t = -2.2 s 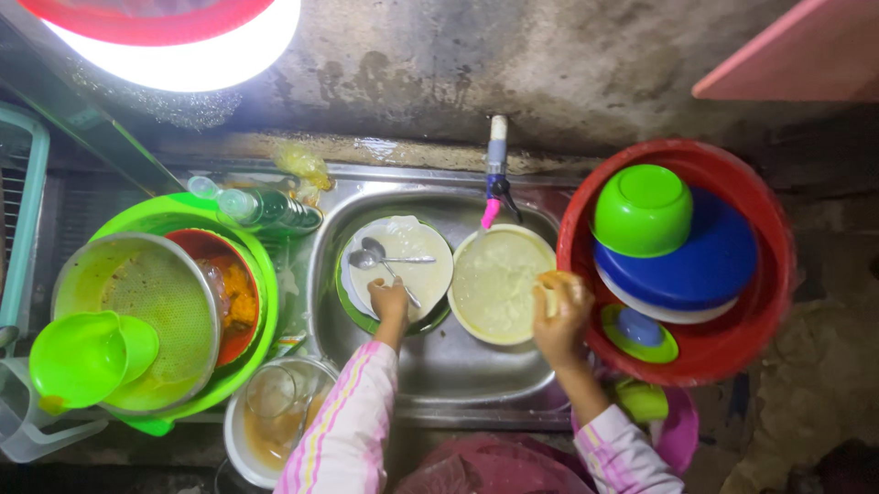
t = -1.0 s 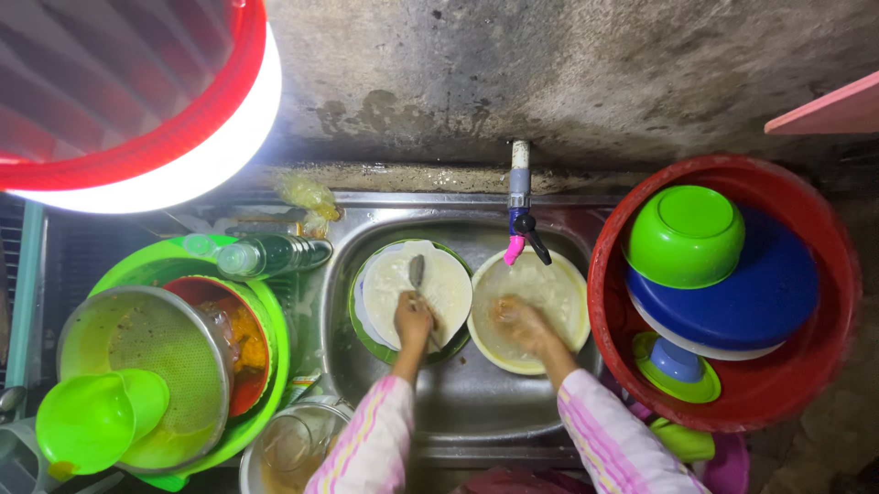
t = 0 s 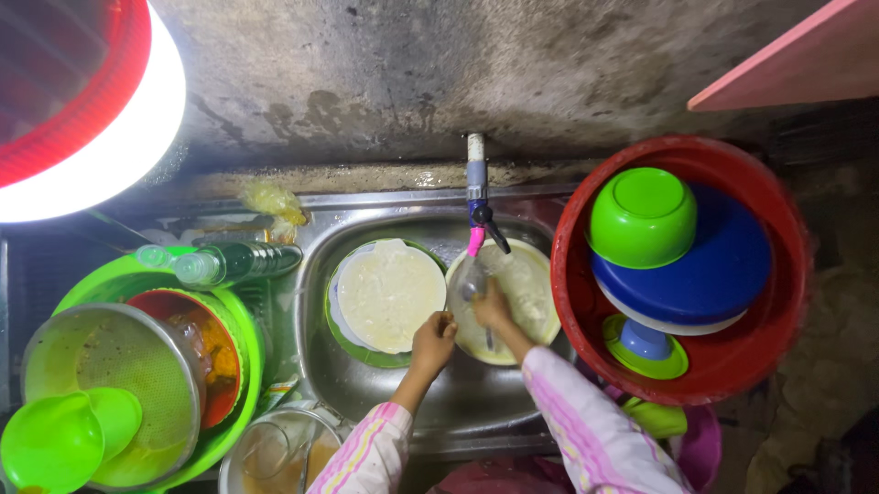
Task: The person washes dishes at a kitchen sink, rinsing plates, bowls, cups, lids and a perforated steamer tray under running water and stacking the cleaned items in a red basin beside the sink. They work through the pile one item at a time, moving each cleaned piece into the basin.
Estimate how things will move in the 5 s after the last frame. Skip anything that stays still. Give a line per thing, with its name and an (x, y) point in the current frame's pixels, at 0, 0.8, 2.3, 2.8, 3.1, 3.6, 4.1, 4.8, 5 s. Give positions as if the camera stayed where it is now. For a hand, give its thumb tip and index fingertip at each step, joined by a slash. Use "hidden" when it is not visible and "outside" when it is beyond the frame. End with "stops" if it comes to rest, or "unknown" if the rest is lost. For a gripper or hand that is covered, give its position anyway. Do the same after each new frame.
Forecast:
metal spoons: (475, 288) (472, 298) (593, 276) (647, 328) stops
cream-white shallow dish: (391, 295) (391, 295) (391, 295) (391, 295) (391, 295) (390, 298) (423, 306) (458, 327) (455, 315)
left hand: (453, 323)/(448, 316) (462, 297)/(462, 274) (451, 325)/(446, 313) (417, 329)/(412, 313) (411, 331)/(409, 311) (419, 335)/(416, 314) (405, 307)/(407, 294) (397, 274)/(422, 283) (398, 271)/(424, 268)
right hand: (476, 287)/(491, 265) (488, 295)/(483, 280) (608, 263)/(602, 254) (490, 279)/(488, 273) (471, 291)/(462, 294) (472, 301)/(462, 303) (486, 279)/(477, 279) (480, 305)/(471, 290) (474, 353)/(457, 333)

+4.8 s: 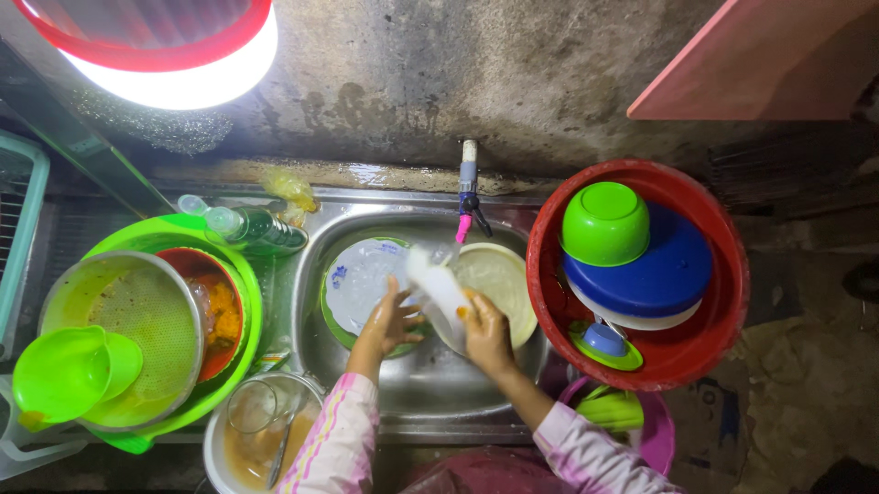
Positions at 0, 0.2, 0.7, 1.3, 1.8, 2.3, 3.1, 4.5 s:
cream-white shallow dish: (442, 299) (442, 292) (460, 282) (446, 286) (434, 278) (459, 292) (656, 225) (665, 224)
left hand: (389, 279)/(411, 292) (391, 274)/(415, 276) (409, 284)/(421, 273) (397, 286)/(419, 281) (377, 280)/(387, 277) (402, 286)/(403, 281) (403, 284)/(407, 278) (364, 312)/(350, 302)
right hand: (464, 308)/(457, 295) (455, 352)/(441, 333) (425, 300)/(426, 262) (429, 351)/(423, 318) (470, 268)/(466, 277) (493, 269)/(491, 285) (709, 265)/(697, 246) (438, 294)/(415, 296)

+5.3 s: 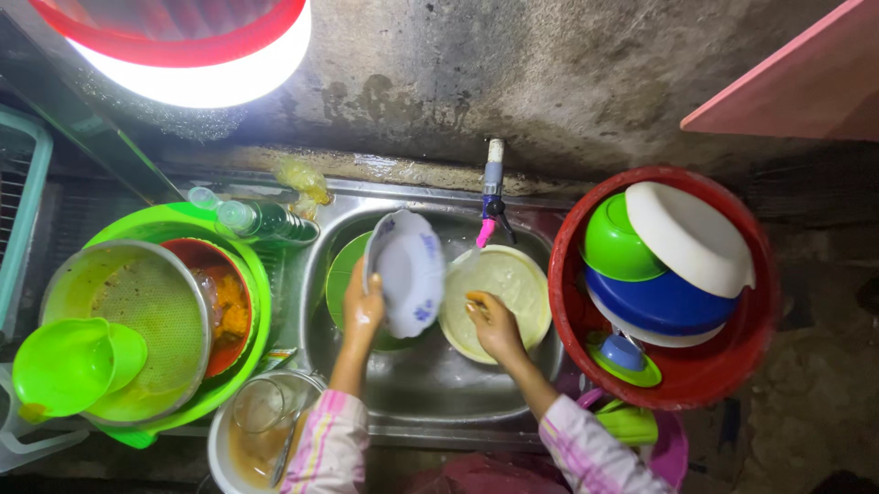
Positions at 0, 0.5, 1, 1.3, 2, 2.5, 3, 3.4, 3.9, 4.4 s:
white bowl with blue flowers: (407, 273) (465, 287) (473, 293) (449, 292) (469, 289) (630, 277) (628, 278) (629, 283) (589, 303) (640, 300)
left hand: (378, 276)/(369, 257) (407, 274)/(427, 272) (411, 272)/(435, 279) (392, 273)/(417, 282) (398, 271)/(406, 270) (414, 276)/(418, 273) (419, 283)/(422, 283) (397, 308)/(392, 312) (379, 323)/(367, 328) (557, 296)/(556, 281)
right hand: (465, 305)/(464, 292) (440, 274)/(457, 236) (443, 271)/(453, 232) (440, 339)/(432, 321) (515, 282)/(512, 270) (692, 305)/(687, 297) (671, 297)/(670, 297) (666, 314)/(676, 308) (628, 347)/(626, 329) (684, 337)/(686, 323)

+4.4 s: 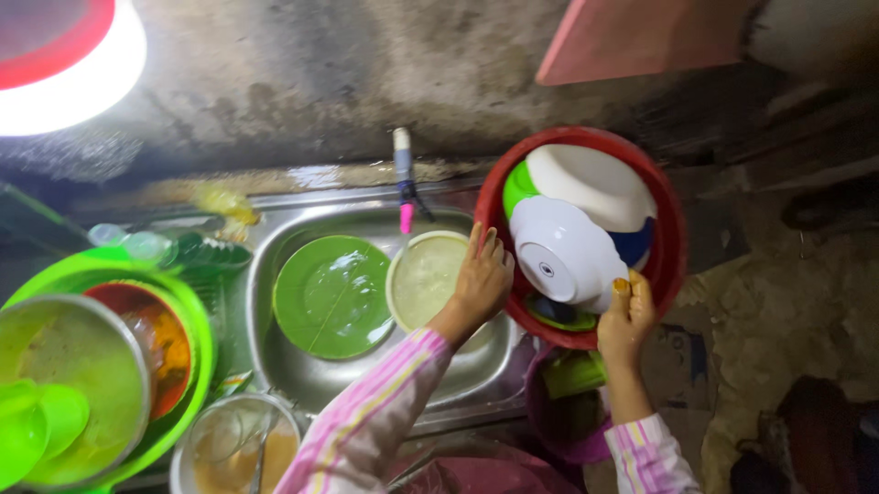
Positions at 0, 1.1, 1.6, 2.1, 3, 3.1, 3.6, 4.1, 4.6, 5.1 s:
white bowl with blue flowers: (567, 254) (584, 280) (556, 262) (542, 249) (513, 261) stops
green plastic plate: (334, 296) (334, 296) (334, 296) (334, 296) (341, 299) (342, 300) (342, 294) (349, 268) (409, 283) (402, 285)
left hand: (502, 270)/(499, 255) (508, 260)/(526, 246) (474, 230)/(484, 221) (397, 308)/(397, 300) (338, 336)/(335, 337) (337, 334)/(335, 334) (328, 315)/(313, 303) (346, 323)/(344, 280) (423, 338)/(414, 298) (331, 293)/(347, 287)
right hand: (621, 281)/(621, 268) (642, 296)/(643, 283) (607, 258)/(604, 250) (580, 261)/(585, 256) (524, 289)/(524, 273) (511, 300)/(509, 286) (408, 286)/(397, 286) (426, 273)/(406, 282) (460, 315)/(454, 298) (456, 297)/(458, 274)

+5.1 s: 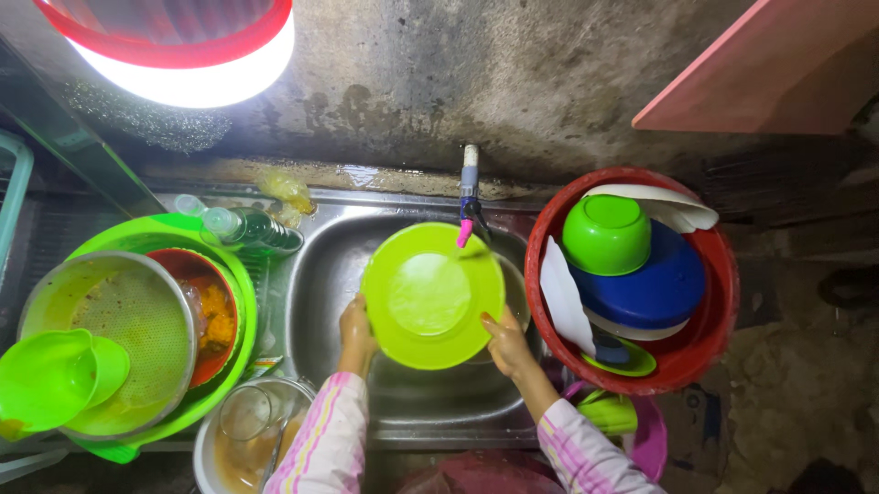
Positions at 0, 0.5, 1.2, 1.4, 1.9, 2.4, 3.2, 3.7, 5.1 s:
green plastic plate: (433, 295) (424, 300) (431, 271) (443, 276) (412, 308) (489, 322) (660, 282) (637, 275) (656, 291)
magenta plastic bowl: (629, 432) (629, 432) (629, 432) (629, 432) (629, 432) (629, 432) (629, 432) (603, 434) (389, 340)
left hand: (360, 291)/(375, 288) (352, 300)/(365, 300) (386, 282)/(390, 268) (395, 289)/(397, 273) (375, 308)/(374, 283) (417, 291)/(427, 272) (485, 374)/(475, 355) (520, 383)/(506, 371) (388, 366)/(363, 362)
right hand: (482, 316)/(487, 293) (479, 251)/(496, 243) (467, 297)/(466, 285) (479, 236)/(489, 217) (473, 220)/(483, 205) (517, 335)/(514, 312) (686, 271)/(690, 255) (665, 273)/(694, 262) (443, 310)/(448, 297)

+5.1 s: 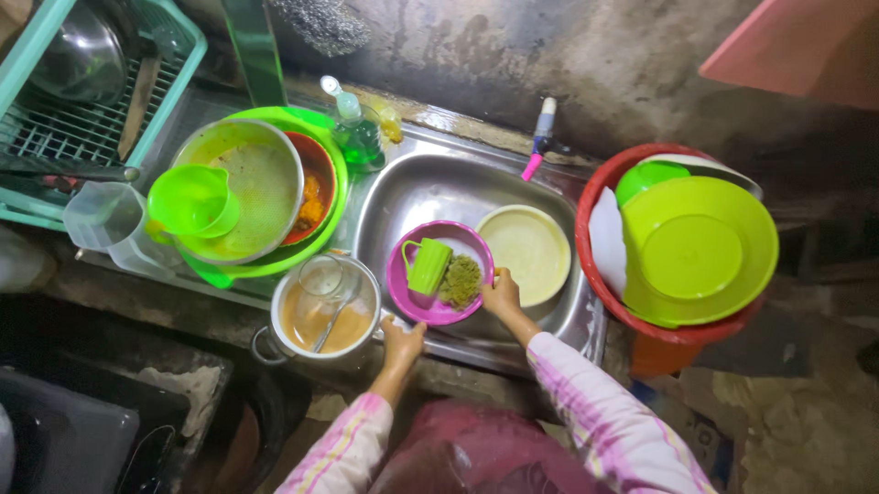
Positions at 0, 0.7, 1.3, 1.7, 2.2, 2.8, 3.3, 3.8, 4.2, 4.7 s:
magenta plastic bowl: (439, 272) (414, 269) stops
lime green ribbed mug: (427, 265) (398, 280) (416, 286) (422, 282) (428, 257) (441, 250) (432, 221) (419, 204) (413, 213) (406, 201)
olive green scrubbing pad: (460, 281) (433, 263) (457, 302) (429, 262) (430, 217) (468, 192) (462, 203) (435, 194) (435, 204) (421, 235)
left hand: (422, 316)/(400, 308) (419, 293)/(394, 275) (442, 287)/(400, 269) (408, 253)/(439, 257) (391, 228)/(427, 223) (408, 226)/(426, 208) (412, 208)/(395, 191) (434, 219)/(427, 191) (426, 234)/(416, 205) (438, 223)/(432, 210)
right hand: (482, 277)/(489, 267) (417, 281)/(407, 254) (457, 310)/(452, 295) (421, 270)/(422, 251) (425, 223)/(428, 205) (463, 180)/(450, 175) (446, 211)/(456, 198) (432, 205)/(431, 176) (439, 217)/(439, 185) (422, 261)/(418, 242)

